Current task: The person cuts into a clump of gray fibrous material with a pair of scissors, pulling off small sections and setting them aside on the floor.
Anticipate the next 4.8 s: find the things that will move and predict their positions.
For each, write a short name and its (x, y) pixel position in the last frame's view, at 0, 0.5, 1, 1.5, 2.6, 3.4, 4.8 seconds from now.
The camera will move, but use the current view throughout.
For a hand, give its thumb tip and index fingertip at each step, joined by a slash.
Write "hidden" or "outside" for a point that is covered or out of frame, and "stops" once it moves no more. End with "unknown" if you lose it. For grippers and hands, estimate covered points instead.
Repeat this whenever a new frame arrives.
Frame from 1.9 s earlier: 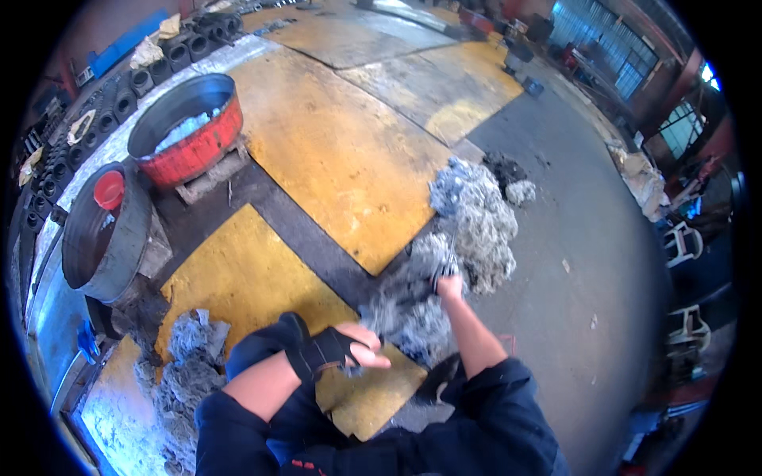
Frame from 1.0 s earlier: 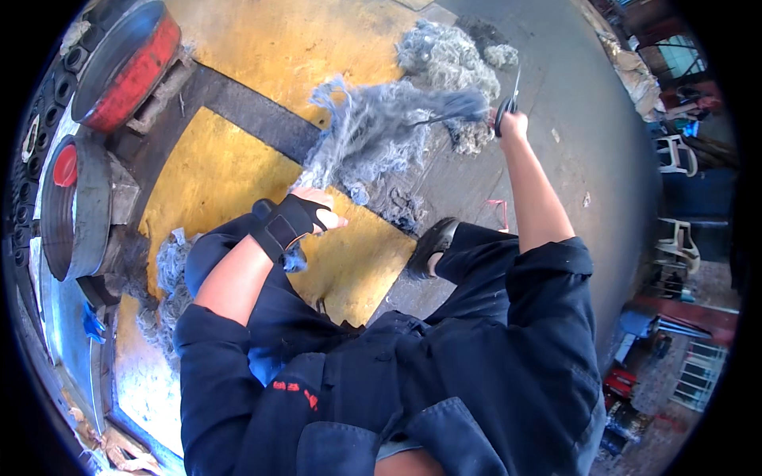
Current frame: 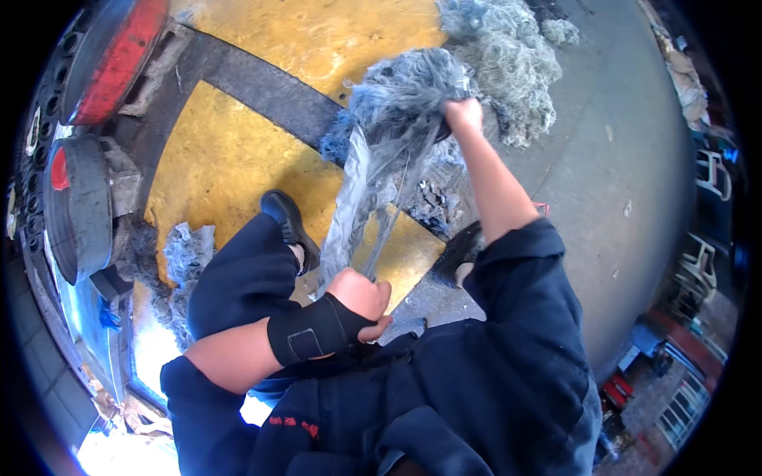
black-handled scissors: (448, 107) (622, 109) (692, 112) (628, 138) (463, 156) (393, 258) (444, 108)
large gray fibrous clump: (395, 125) (462, 167) (454, 151) (468, 173) (412, 171) (459, 193) (439, 239)
left hand: (388, 319)/(368, 300) (405, 293)/(382, 272) (368, 198)/(381, 165) (394, 230)/(406, 178) (412, 312)/(426, 299) (397, 205)/(402, 199) unknown
right hand: (448, 101)/(455, 108) (598, 96)/(588, 87) (672, 94)/(670, 98) (596, 135)/(603, 134) (437, 164)/(444, 156) (393, 293)/(405, 273) (447, 144)/(438, 126)

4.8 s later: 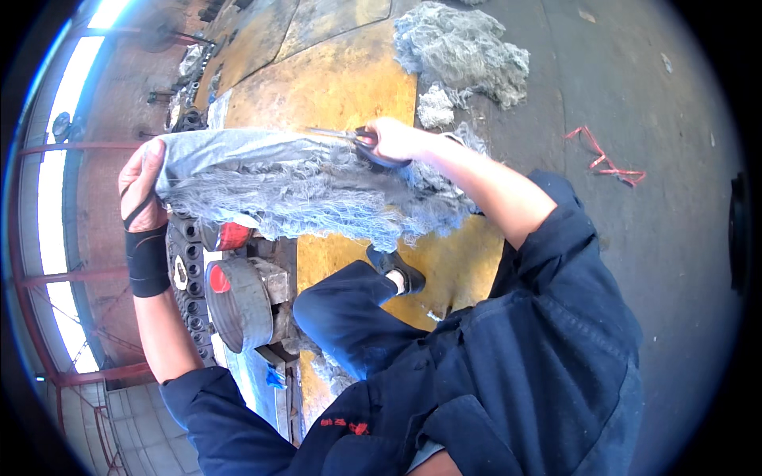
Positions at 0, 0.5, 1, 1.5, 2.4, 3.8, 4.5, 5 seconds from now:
black-handled scissors: (355, 139) (386, 140) (426, 98) outside (496, 59) (355, 115) (439, 69) (438, 72)
large gray fibrous clump: (333, 190) (314, 178) (370, 183) (319, 141) (396, 162) (408, 169) (435, 152) (445, 152)
left hand: (158, 149)/(171, 141) (171, 165)/(177, 160) (271, 203)/(272, 200) (257, 195)/(258, 192) (317, 178)/(318, 174) (416, 187)/(401, 179) (377, 182)/(374, 168) (368, 200)/(371, 190)
right hand: (370, 152)/(366, 147) (408, 149)/(405, 142) (421, 117)/(431, 107) (297, 14)/(303, 1) (498, 58)/(500, 53) (363, 123)/(368, 113) (436, 54)/(451, 45) (465, 34)/(477, 31)

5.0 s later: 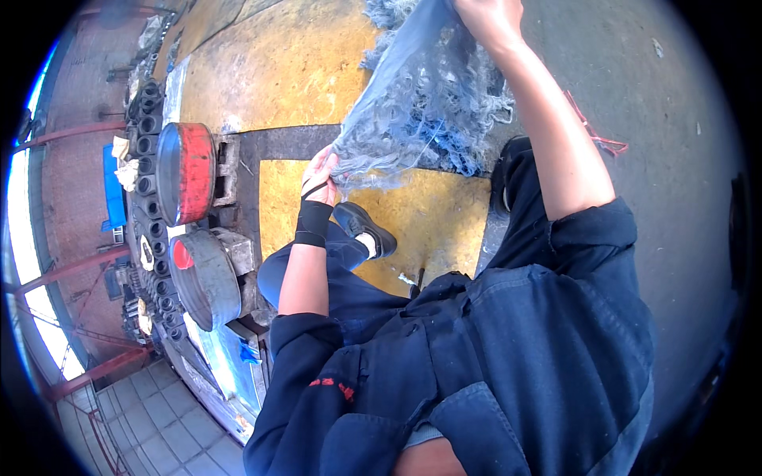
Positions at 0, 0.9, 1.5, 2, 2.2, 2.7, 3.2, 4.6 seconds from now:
black-handled scissors: (421, 12) (420, 16) (413, 15) (405, 12) (402, 10) (394, 8) (346, 56) (359, 73)
large gray fibrous clump: (423, 101) (434, 93) (432, 94) (427, 94) (406, 97) (395, 102) (416, 130) (398, 118)
left hand: (333, 157)/(336, 146) (394, 190)/(385, 177) (422, 142)/(405, 118) (335, 134)/(323, 124) (257, 139)/(246, 128) (263, 147)/(263, 141) (363, 167)/(363, 160) (332, 130)/(342, 127)
right hand: outside (409, 6)/outside (398, 11)/outside outside outside outside (354, 68)/(361, 45) (341, 88)/(372, 92)

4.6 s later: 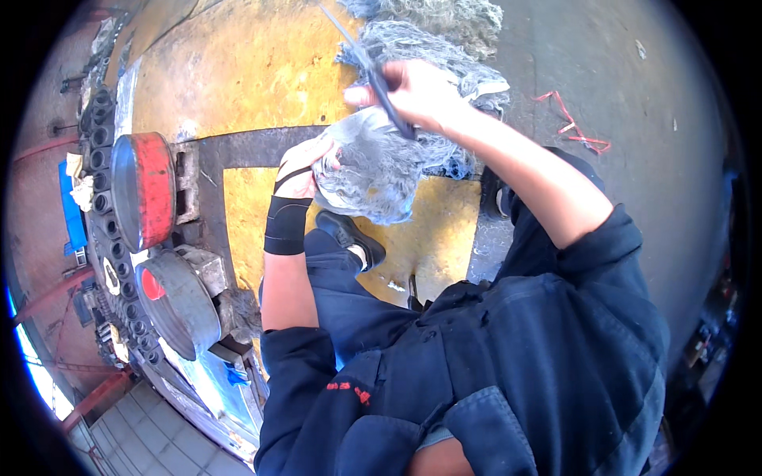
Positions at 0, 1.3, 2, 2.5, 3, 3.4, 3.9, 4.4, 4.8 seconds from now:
black-handled scissors: (375, 79) (363, 181) (358, 171) (356, 165) (356, 153) (356, 124) (430, 43) (475, 20) (539, 25)
large gray fibrous clump: (411, 131) (418, 104) (409, 104) (408, 102) (412, 96) (424, 85) (426, 114) (448, 105) (443, 95)
small gray fiber section: hidden hidden hidden hidden hidden (367, 186) (355, 179) (321, 172) (237, 192)
left hand: (329, 143)/(337, 139) (306, 144)/(312, 145) (313, 157)/(321, 159) (316, 152)/(327, 147) (327, 150)/(339, 152) (337, 151)/(349, 145) (314, 164)/(319, 160) (259, 150)/(260, 157) (151, 256)/(147, 249)
right hand: (354, 97)/(387, 101) (347, 174)/(365, 210) (341, 170)/(385, 198) (340, 168)/(387, 191) (343, 151)/(355, 184) (361, 157)/(368, 137) (410, 51)/(427, 55) outside/(482, 7) (525, 11)/(524, 17)

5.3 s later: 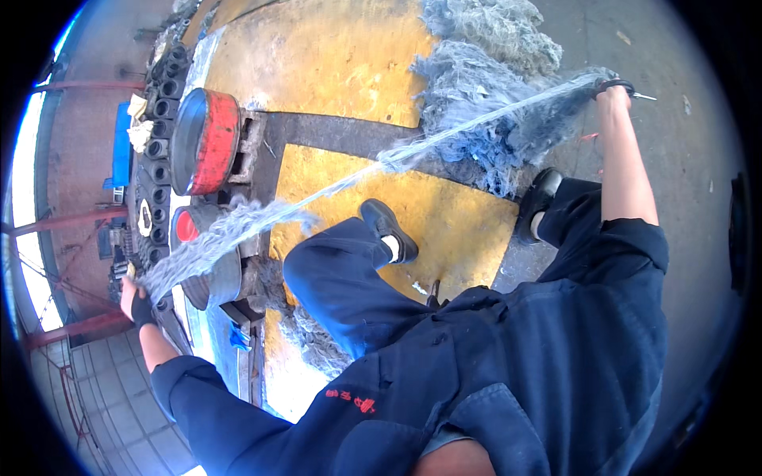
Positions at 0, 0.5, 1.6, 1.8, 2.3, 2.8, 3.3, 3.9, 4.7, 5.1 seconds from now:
black-handled scissors: (624, 90) (634, 79) (586, 49) (599, 47) (519, 28) (459, 73) (419, 75) (416, 101) (458, 49) (438, 58)
large gray fibrous clump: (491, 113) (490, 116) (480, 113) (489, 111) (469, 124) (479, 138) (480, 140) (436, 140) (442, 130) (451, 129)
small gray fiber section: (208, 244) (220, 366) (290, 353) (277, 366) (268, 390) hidden hidden hidden hidden hidden
left hand: (137, 285)/(132, 280) (150, 385)/(148, 383) (232, 353)/(229, 355) (223, 393)/(221, 394) (204, 425)/(204, 424) (253, 248)/(239, 238) (373, 139)/(373, 135) (293, 133)/(292, 128) (280, 135)/(283, 133) (354, 153)/(353, 151)
right hand: (611, 76)/(612, 80) (621, 67)/(620, 68) (571, 33)/(563, 32) (582, 29)/(578, 31) (507, 45)/(515, 42) (445, 78)/(455, 74) (429, 96)/(439, 85) (423, 134)/(428, 106) (462, 75)/(465, 63) (438, 84)/(453, 85)

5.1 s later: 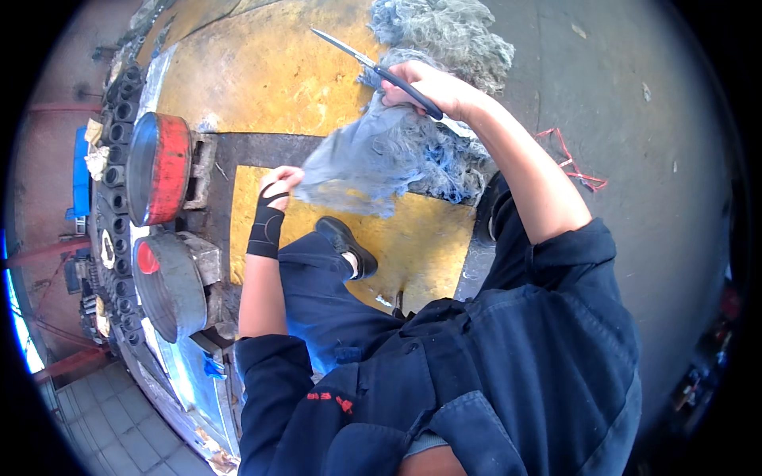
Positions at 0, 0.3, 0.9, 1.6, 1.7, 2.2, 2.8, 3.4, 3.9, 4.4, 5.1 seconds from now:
black-handled scissors: (381, 71) (340, 116) (336, 138) (363, 162) (362, 186) (352, 186) (348, 173) (348, 160) (372, 103) (415, 65) (524, 31)
large gray fibrous clump: (399, 143) (396, 144) (391, 153) (401, 123) (401, 124) (397, 124) (394, 118) (396, 110) (407, 98) (425, 135) (430, 124)
small gray fiber section: hidden hidden hidden hidden hidden hidden hidden (344, 203) (360, 198) (348, 186) (191, 254)
left hand: (302, 174)/(301, 172) (357, 162)/(352, 124) (354, 168)/(359, 158) (311, 173)/(318, 176) (307, 171)/(314, 175) (315, 170)/(324, 173) (305, 154)/(318, 167) (318, 151)/(340, 146) (334, 152)/(348, 156) (282, 160)/(288, 148) (99, 297)/(101, 295)
right hand: (381, 100)/(397, 98) (353, 138)/(357, 131) (362, 158)/(359, 137) (348, 166)/(386, 195) (348, 183)/(383, 219) (335, 174)/(352, 213) (334, 169)/(367, 200) (335, 162)/(367, 193) (359, 147)/(380, 119) (411, 70)/(423, 80) (506, 30)/(509, 35)

